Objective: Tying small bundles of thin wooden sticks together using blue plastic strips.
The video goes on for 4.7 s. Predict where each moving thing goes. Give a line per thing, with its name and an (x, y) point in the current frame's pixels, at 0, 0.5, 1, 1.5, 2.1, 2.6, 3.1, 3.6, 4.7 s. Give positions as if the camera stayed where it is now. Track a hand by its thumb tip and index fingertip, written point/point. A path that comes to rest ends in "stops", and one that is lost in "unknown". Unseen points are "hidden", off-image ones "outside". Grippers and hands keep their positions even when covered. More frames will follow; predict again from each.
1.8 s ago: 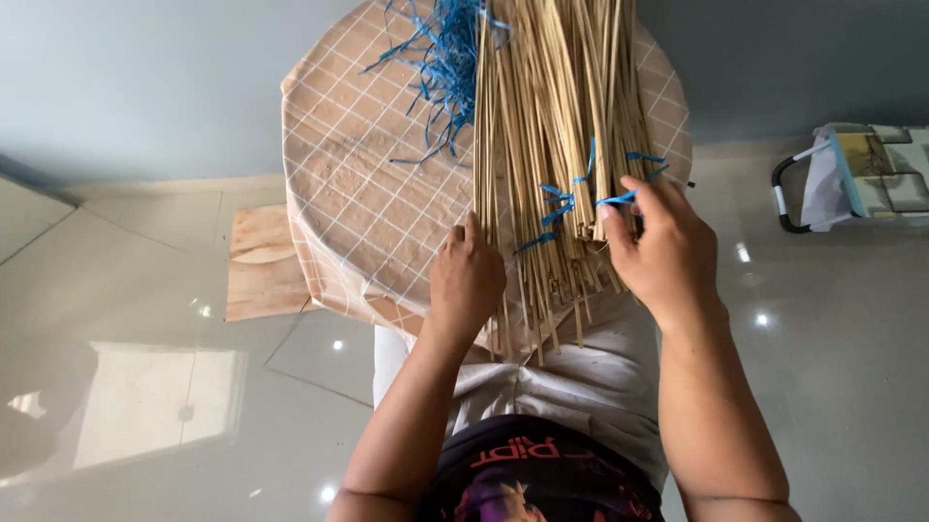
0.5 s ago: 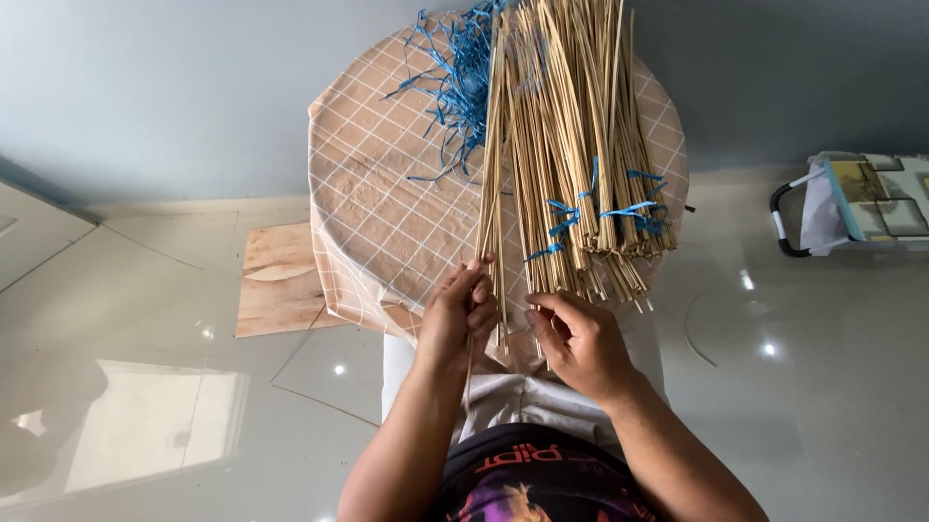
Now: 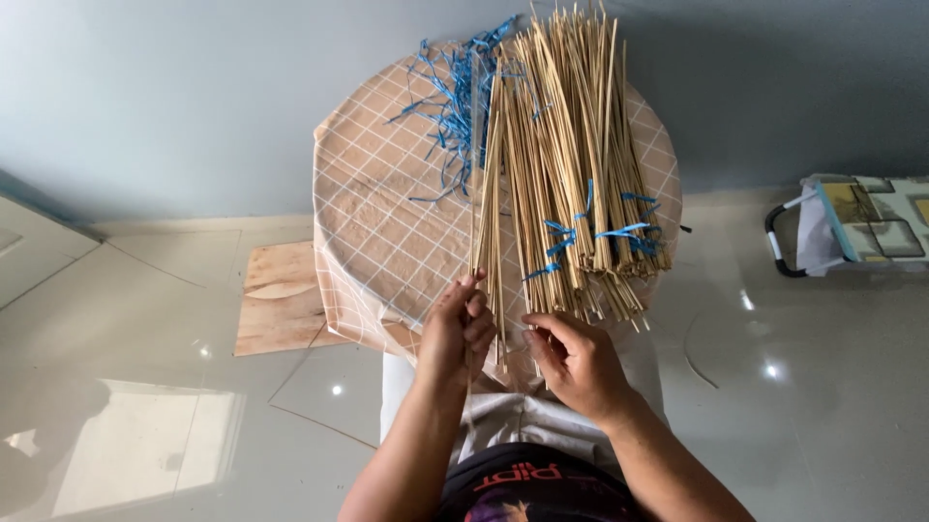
small bunch of thin wooden sticks: (485, 203) (492, 198) (498, 204) (445, 132) (419, 98) (393, 92) (363, 85) (329, 77) (359, 174)
single thin wooden stick: hidden hidden (508, 197) (520, 156) (662, 106) (556, 98) (532, 102) (592, 94) hidden
left hand: (464, 279)/(480, 272) (487, 284)/(496, 280) (498, 268)/(511, 276) (431, 201)/(428, 212) (393, 141)/(395, 167) (382, 110)/(389, 117) unknown
right hand: (528, 331)/(518, 328) (508, 347)/(511, 289) (524, 355)/(513, 328) (588, 258)/(566, 229) (724, 203)/(709, 178) (639, 164)/(615, 137) (613, 168)/(594, 146) (668, 147)/(658, 126) (514, 276)/(521, 276)

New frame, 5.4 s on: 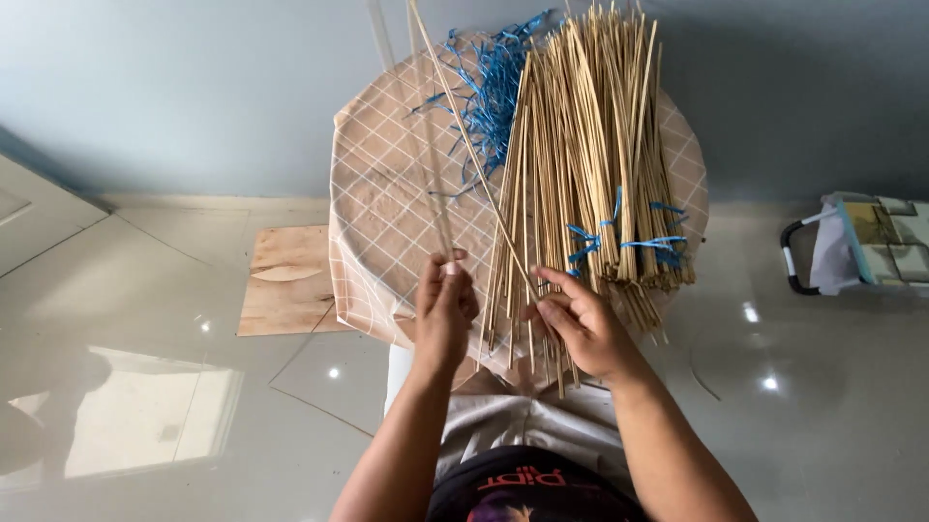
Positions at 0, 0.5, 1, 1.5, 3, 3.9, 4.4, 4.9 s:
small bunch of thin wooden sticks: (414, 145) (475, 153) (567, 136) (520, 154) (383, 154) (427, 144) (590, 163) (700, 168)
left hand: (452, 267)/(463, 255) (493, 273)/(507, 288) (510, 276)/(478, 276) (487, 277)/(484, 276) (441, 256)/(455, 271) (468, 256)/(489, 273) (536, 297)/(541, 300) (555, 327)/(575, 290)
right hand: (543, 306)/(529, 277) (505, 306)/(500, 310) (528, 313)/(538, 328) (522, 309)/(530, 324) (522, 291)/(527, 299) (602, 309)/(593, 281) (540, 294)/(535, 285) (566, 303)/(541, 291)

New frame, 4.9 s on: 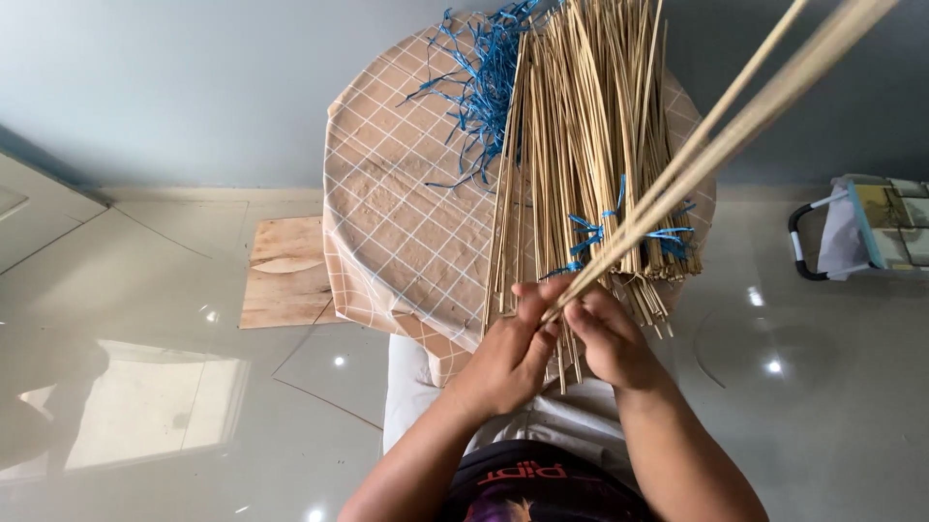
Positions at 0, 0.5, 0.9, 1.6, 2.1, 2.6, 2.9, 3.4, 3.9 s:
small bunch of thin wooden sticks: (704, 157) (768, 271) (759, 253) (809, 171) (811, 173) (827, 130) (707, 107) (595, 116) (758, 108)
few thin wooden sticks: hidden (504, 171) (504, 171) (511, 175) (492, 171) (482, 157) (500, 131) (517, 145) (517, 128)
left hand: (552, 330)/(572, 289) (539, 305)/(558, 330) (536, 295)/(562, 319) (492, 283)/(485, 278) (453, 277)/(459, 274) (441, 279)/(446, 272) (467, 286)/(470, 270) (494, 301)/(505, 283) (497, 292)/(511, 286)
right hand: (563, 305)/(536, 292) (670, 297)/(637, 316) (623, 295)/(592, 321) (654, 268)/(634, 297) (654, 268)/(634, 297) (639, 270)/(619, 300) (589, 250)/(554, 252) (534, 256)/(530, 298) (606, 227)/(588, 241)

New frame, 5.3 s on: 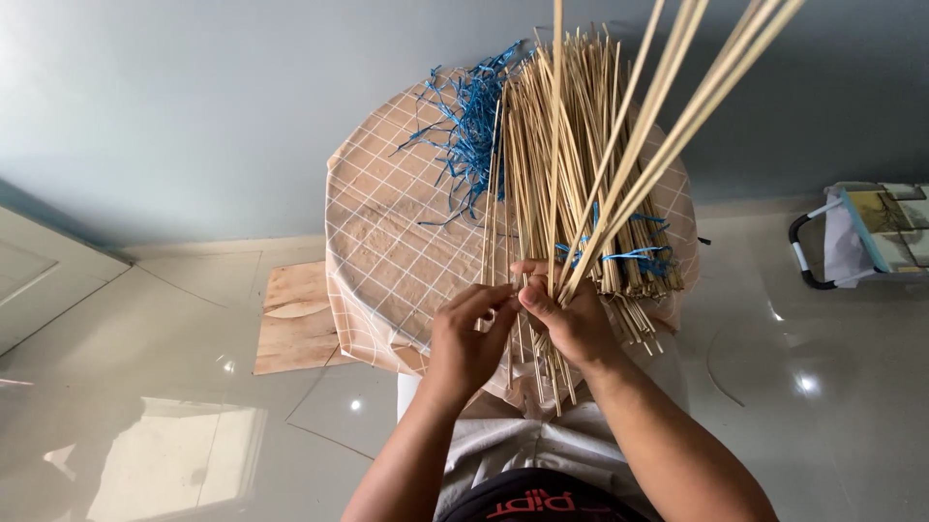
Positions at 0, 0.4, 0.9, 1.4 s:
small bunch of thin wooden sticks: (650, 152) (698, 155) (579, 122) (642, 131)
single thin wooden stick: (495, 203) (495, 203) (481, 187) (474, 194)
left hand: (520, 301)/(519, 290) (508, 304)/(504, 295) (480, 312)/(467, 301) (450, 316)/(448, 317)
right hand: (522, 288)/(520, 284) (551, 263)/(536, 282) (510, 263)/(521, 301) (541, 255)/(545, 292)

